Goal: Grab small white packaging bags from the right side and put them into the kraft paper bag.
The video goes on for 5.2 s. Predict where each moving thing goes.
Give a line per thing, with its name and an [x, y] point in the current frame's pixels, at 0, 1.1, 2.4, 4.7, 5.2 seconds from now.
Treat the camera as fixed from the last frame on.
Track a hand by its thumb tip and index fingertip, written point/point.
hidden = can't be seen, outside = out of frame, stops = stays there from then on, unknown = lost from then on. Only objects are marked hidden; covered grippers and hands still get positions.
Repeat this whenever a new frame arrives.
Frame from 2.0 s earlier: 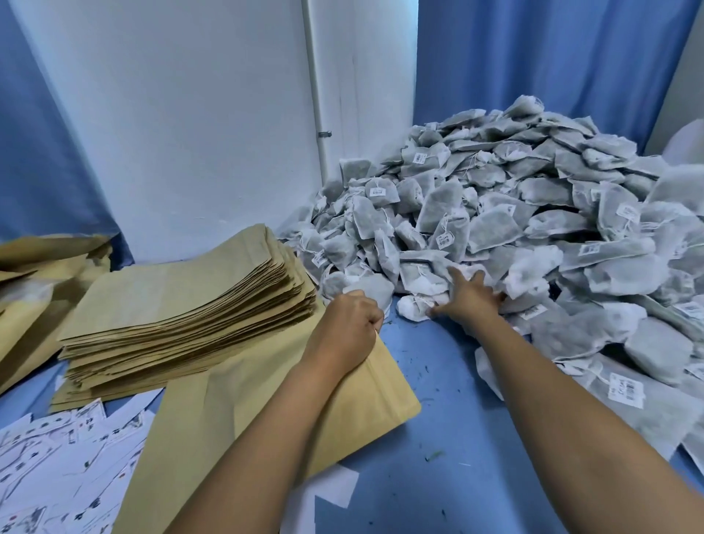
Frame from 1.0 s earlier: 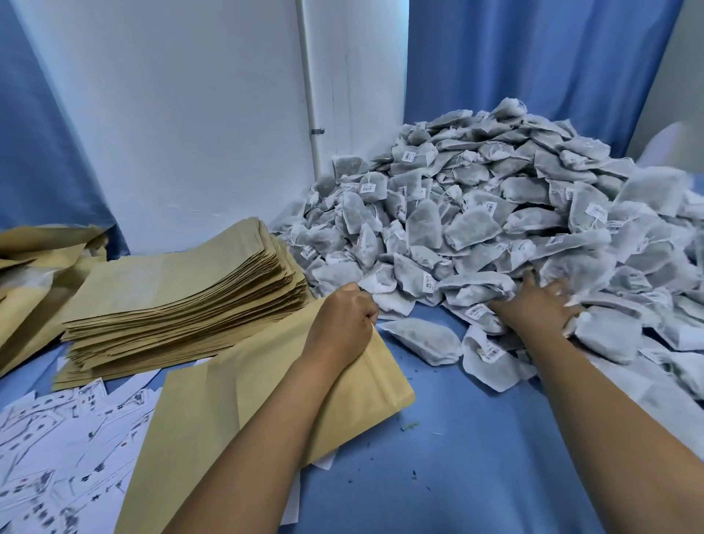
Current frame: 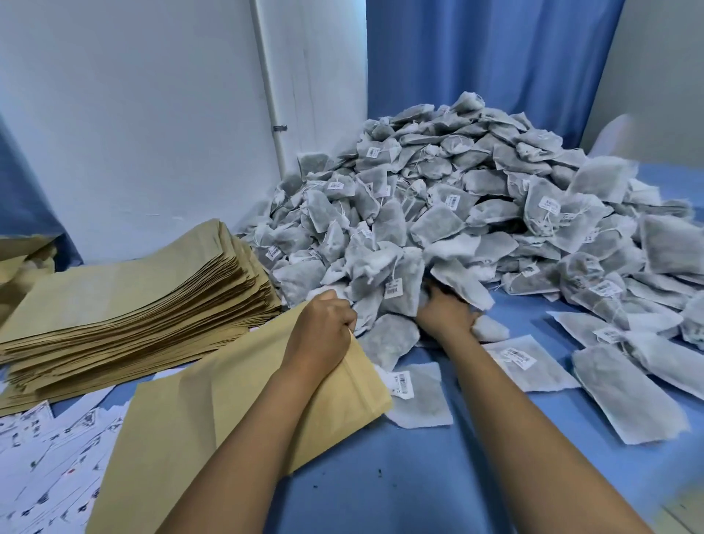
kraft paper bag with window: [231, 418] [107, 464] [115, 461] [178, 392] [141, 373]
left hand: [329, 331]/[339, 342] [226, 361]/[232, 367] [225, 352]/[236, 358] [253, 275]/[268, 288] [281, 251]/[296, 276]
right hand: [409, 294]/[424, 284] [303, 310]/[290, 291] [252, 346]/[232, 319] unknown

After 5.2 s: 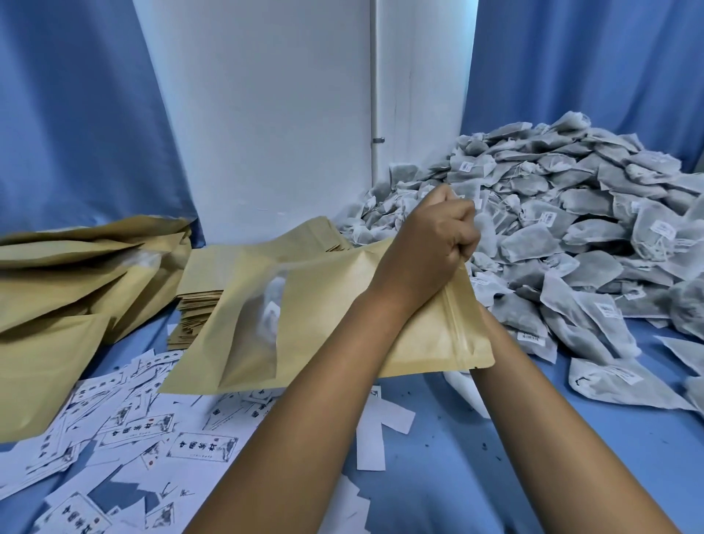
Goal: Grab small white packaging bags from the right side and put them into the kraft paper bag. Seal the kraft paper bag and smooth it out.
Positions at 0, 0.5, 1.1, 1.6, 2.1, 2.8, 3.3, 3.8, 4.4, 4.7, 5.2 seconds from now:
kraft paper bag with window: [330, 319] [278, 403] [293, 384] [293, 385] [305, 381] [293, 389] [288, 390] [298, 372] [284, 369] stops
bunch of small white sachets: hidden [241, 414] [258, 389] [256, 391] hidden hidden hidden hidden hidden hidden hidden
bunch of small white sachets: hidden [458, 297] [453, 263] hidden hidden hidden hidden hidden hidden hidden hidden
bunch of small white sachets: hidden hidden hidden [452, 306] [452, 306] [419, 289] hidden hidden hidden hidden hidden
left hand: [442, 240]/[455, 261] [341, 289]/[358, 293] [373, 315]/[384, 325] [362, 309]/[376, 315] [384, 308]/[395, 317] [368, 313]/[383, 320] [371, 310]/[381, 320] [370, 299]/[381, 311] [342, 296]/[360, 299] [335, 293]/[353, 293] [334, 292]/[352, 293]

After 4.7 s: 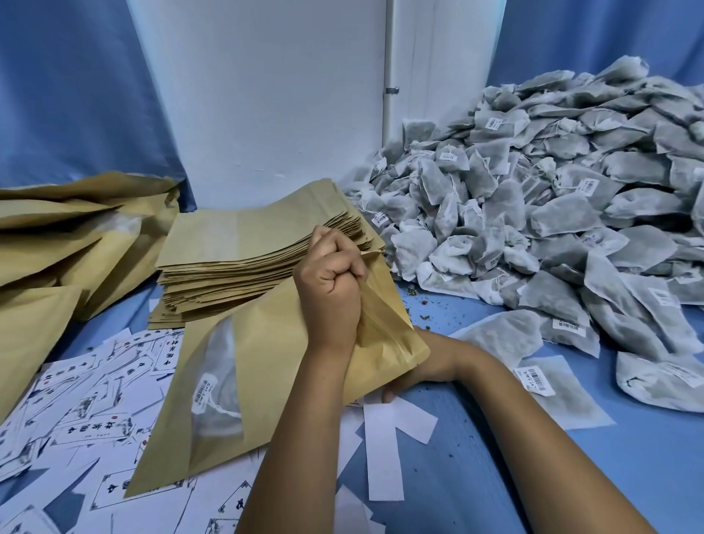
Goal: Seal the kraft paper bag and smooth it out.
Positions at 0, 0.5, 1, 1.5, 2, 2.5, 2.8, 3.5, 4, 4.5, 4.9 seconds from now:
kraft paper bag with window: [277, 366] [276, 366] [277, 366] [281, 375] [299, 372] [306, 368] [308, 373] [290, 211] [353, 240] [347, 238] [341, 239]
white paper label card: [415, 421] [406, 411] [423, 415] [432, 314] hidden hidden hidden hidden hidden hidden hidden
left hand: [344, 272]/[368, 273] [343, 271]/[367, 274] [346, 273]/[370, 277] [373, 289]/[390, 299] [396, 300]/[410, 312] [405, 294]/[418, 311] [415, 302]/[427, 320] [364, 248]/[336, 223] [354, 299]/[351, 298] [341, 306]/[313, 298] [341, 301]/[310, 296]
right hand: [380, 403]/[364, 360] [377, 404]/[369, 375] [379, 413]/[366, 379] [400, 298]/[406, 294] [386, 336]/[385, 326] [419, 276]/[423, 302] [402, 289]/[388, 297] [398, 258]/[375, 245] [418, 260]/[422, 255] [424, 263]/[430, 264] [415, 265]/[422, 269]

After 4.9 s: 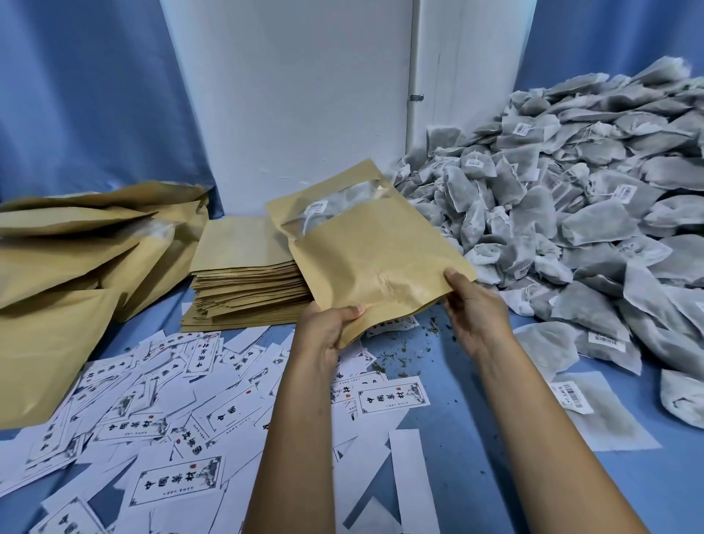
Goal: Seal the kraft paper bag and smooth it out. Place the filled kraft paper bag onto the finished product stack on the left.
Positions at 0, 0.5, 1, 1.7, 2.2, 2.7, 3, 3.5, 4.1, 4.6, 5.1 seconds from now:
kraft paper bag with window: [368, 248] [373, 246] [373, 245] [376, 245] [378, 243] [373, 243] [372, 243] [366, 246] [366, 250] [368, 253] [381, 242]
left hand: [368, 309]/[336, 303] [371, 310]/[349, 301] [376, 306]/[356, 294] [381, 299]/[365, 286] [380, 295]/[367, 288] [377, 296]/[368, 288] [380, 299]/[373, 289] [367, 299]/[358, 290] [362, 312]/[351, 299] [355, 314]/[344, 304] [348, 289]/[344, 289]
right hand: [443, 274]/[450, 278] [435, 276]/[455, 291] [413, 281]/[432, 292] [394, 295]/[405, 306] [390, 301]/[411, 325] [364, 327]/[365, 313] [362, 326]/[363, 312] [389, 299]/[394, 304] [404, 292]/[411, 293] [438, 283]/[449, 287] [441, 281]/[445, 281]

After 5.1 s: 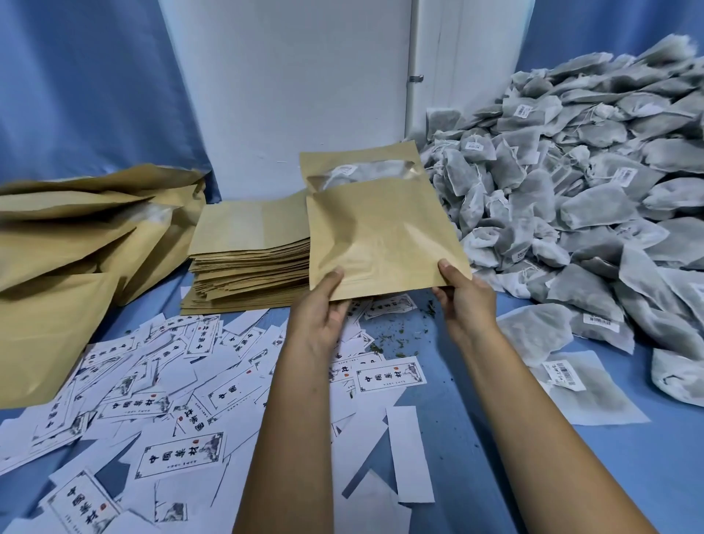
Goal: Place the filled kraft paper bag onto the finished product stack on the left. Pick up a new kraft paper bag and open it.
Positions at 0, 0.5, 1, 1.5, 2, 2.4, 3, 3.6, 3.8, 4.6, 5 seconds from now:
kraft paper bag with window: [380, 226] [372, 222] [349, 221] [173, 192] [69, 179] stops
plain kraft paper bag: [251, 225] [251, 225] [251, 225] [251, 225] [251, 225] [251, 225] [232, 225] [282, 323] [330, 329] [277, 379] [283, 370]
left hand: [346, 271]/[342, 271] [337, 281]/[332, 278] [306, 242]/[304, 235] [21, 262]/[8, 235] [141, 304]/[143, 288] [178, 306]/[187, 294] [212, 297]/[218, 298] [261, 338]/[267, 328] [306, 356]/[304, 404] [400, 308]/[370, 308] [388, 302]/[372, 311]
right hand: [438, 263]/[442, 263] [428, 265]/[428, 273] [417, 271]/[413, 250] [191, 226]/[198, 212] [297, 286]/[296, 250] [305, 281]/[300, 242] [311, 266]/[308, 268] [384, 275]/[403, 274] [407, 287]/[412, 280] [388, 306]/[371, 299] [386, 322]/[373, 300]

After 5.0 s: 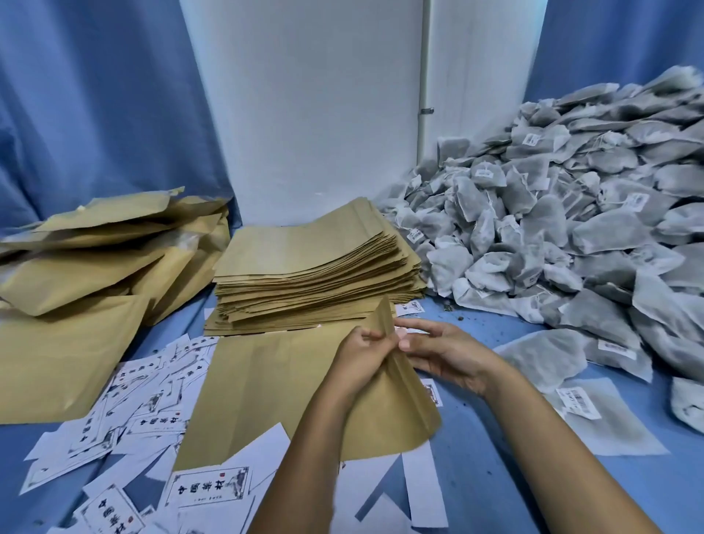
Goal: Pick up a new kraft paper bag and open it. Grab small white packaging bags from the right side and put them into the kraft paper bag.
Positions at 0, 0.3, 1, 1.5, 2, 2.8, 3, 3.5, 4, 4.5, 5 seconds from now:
plain kraft paper bag: [303, 391] [296, 397] [289, 409] [299, 402] [300, 406] hidden hidden hidden [239, 496] hidden hidden
pair of small white sachets: [568, 388] [568, 388] [568, 388] [568, 388] [568, 388] [568, 388] [568, 388] [568, 388] [568, 388] [556, 380] [503, 326]
left hand: [401, 326]/[385, 335] [402, 332]/[387, 336] [396, 334]/[380, 357] [385, 339]/[376, 360] [406, 329]/[403, 352] [412, 315]/[405, 339] [417, 312]/[407, 342] [435, 323]/[426, 328] [396, 312]/[387, 338] [441, 306]/[424, 334] [471, 301]/[457, 330]
right hand: [398, 346]/[386, 324] [403, 350]/[388, 327] [399, 344]/[406, 354] [423, 338]/[424, 336] [418, 338]/[416, 354] [407, 338]/[388, 328] [404, 335]/[386, 320] [392, 319]/[388, 331] [392, 342]/[380, 334] [536, 378]/[515, 360] [492, 342]/[486, 324]

